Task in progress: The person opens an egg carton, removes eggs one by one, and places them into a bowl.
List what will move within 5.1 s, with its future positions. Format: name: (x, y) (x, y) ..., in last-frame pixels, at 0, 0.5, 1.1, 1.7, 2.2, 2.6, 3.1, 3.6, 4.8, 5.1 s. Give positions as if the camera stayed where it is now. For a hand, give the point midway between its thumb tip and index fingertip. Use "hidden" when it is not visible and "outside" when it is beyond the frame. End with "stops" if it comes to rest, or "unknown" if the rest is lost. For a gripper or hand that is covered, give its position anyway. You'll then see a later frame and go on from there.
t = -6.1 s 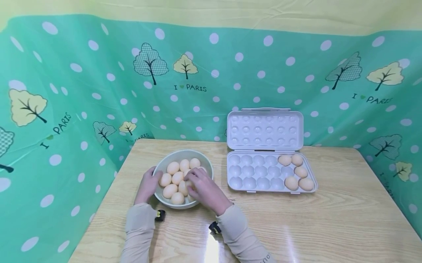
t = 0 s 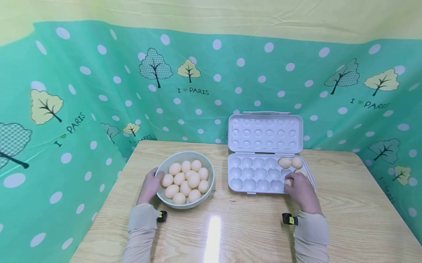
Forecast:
light brown egg: (289, 183) (288, 179) (277, 173) (254, 168) (244, 168) (234, 169) (223, 171) (216, 172) (203, 175) (203, 175)
right hand: (286, 184) (286, 180) (273, 172) (249, 167) (238, 166) (228, 168) (218, 170) (210, 171) (198, 174) (197, 175)

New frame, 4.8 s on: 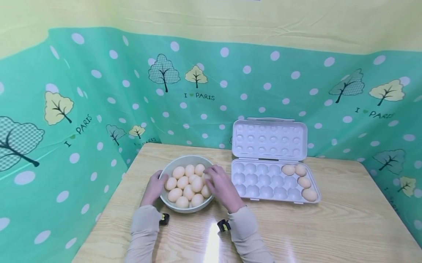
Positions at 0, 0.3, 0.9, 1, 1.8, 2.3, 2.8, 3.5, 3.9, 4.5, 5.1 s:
right hand: (202, 177) (202, 179) (200, 180) (200, 179) (202, 179) (214, 174) (229, 170) (250, 166) (259, 165) (263, 167) (265, 167)

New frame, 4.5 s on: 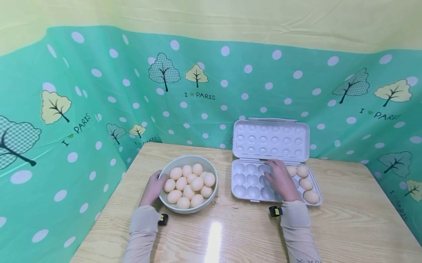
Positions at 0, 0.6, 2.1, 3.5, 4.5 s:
right hand: (264, 168) (266, 168) (283, 170) (285, 168) (284, 165)

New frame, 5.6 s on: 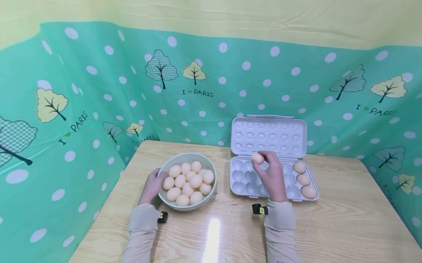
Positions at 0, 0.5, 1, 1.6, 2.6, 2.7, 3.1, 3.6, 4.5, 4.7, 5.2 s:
light brown egg: (257, 159) (245, 160) (230, 162) (217, 165) (185, 180) (184, 181) (180, 187) stops
right hand: (254, 158) (240, 159) (226, 162) (211, 165) (180, 180) (178, 181) (173, 187) (172, 191) (173, 190) (174, 189) (186, 187)

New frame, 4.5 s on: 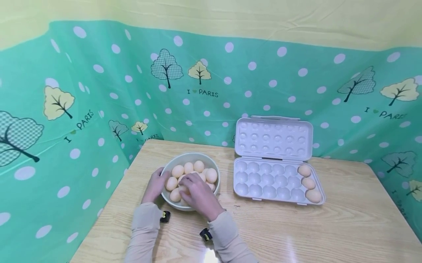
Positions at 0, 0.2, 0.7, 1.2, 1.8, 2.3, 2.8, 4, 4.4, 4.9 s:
right hand: (176, 189) (178, 189) (189, 187) (201, 182) (214, 179) (230, 176) (245, 171) (263, 165) (266, 166) (269, 167)

